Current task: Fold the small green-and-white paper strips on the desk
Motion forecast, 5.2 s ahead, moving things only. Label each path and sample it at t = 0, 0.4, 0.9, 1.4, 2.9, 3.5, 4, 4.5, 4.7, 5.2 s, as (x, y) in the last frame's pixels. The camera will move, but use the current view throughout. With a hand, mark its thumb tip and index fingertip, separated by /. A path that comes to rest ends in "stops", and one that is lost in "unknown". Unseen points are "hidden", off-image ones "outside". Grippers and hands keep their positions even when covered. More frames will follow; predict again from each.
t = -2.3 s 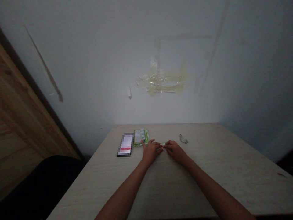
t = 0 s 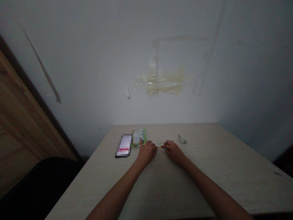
left hand: (157, 150)/(158, 149) (157, 153)/(158, 149) (155, 152)/(156, 149) (157, 152)/(158, 149) (161, 156)/(160, 152) stops

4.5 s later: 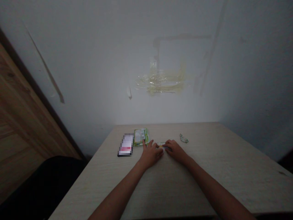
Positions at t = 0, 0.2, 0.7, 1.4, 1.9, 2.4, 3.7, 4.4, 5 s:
left hand: (162, 154)/(163, 152) (161, 154)/(163, 152) (162, 155)/(164, 152) (162, 154)/(164, 152) (162, 156)/(164, 152) (161, 157)/(163, 152) (157, 149)/(158, 149) (161, 152)/(158, 150) (163, 154)/(159, 149)

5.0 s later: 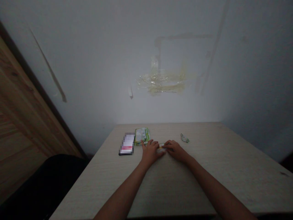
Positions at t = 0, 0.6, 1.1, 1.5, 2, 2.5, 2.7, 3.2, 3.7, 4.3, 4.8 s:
small green-and-white paper strip: (161, 147) (160, 146) (159, 147) (160, 146) (162, 145) (164, 149) stops
left hand: (164, 153)/(160, 149) (160, 152)/(160, 150) (156, 148)/(156, 149) (156, 148)/(156, 149) (161, 153)/(162, 153) (160, 153)/(164, 149) (161, 154)/(164, 149) (163, 154)/(165, 150) stops
right hand: (167, 150)/(162, 147) (165, 151)/(163, 150) (164, 152)/(163, 150) (164, 152)/(163, 150) (171, 147)/(165, 147) (170, 149)/(165, 149) (170, 147)/(167, 147) (169, 146)/(168, 147) stops

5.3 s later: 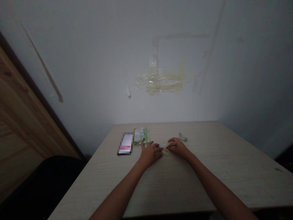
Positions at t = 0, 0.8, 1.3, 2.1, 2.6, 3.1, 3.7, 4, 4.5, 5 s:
right hand: (169, 148)/(168, 148) (168, 143)/(166, 143) (167, 145)/(166, 146) (168, 150)/(166, 146) (169, 153)/(166, 146) (169, 151)/(165, 150) (170, 151)/(161, 150) (170, 150)/(161, 150) (165, 154)/(162, 151) (164, 151)/(163, 152)

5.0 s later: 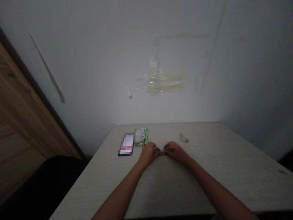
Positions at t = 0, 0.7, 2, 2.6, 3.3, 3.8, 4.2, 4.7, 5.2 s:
right hand: (165, 152)/(164, 153) (165, 149)/(163, 148) (165, 149)/(164, 149) (165, 150)/(163, 149) (166, 148)/(164, 147) (166, 147)/(165, 146) (167, 148)/(166, 146) (167, 149)/(165, 148) (166, 145)/(165, 144)

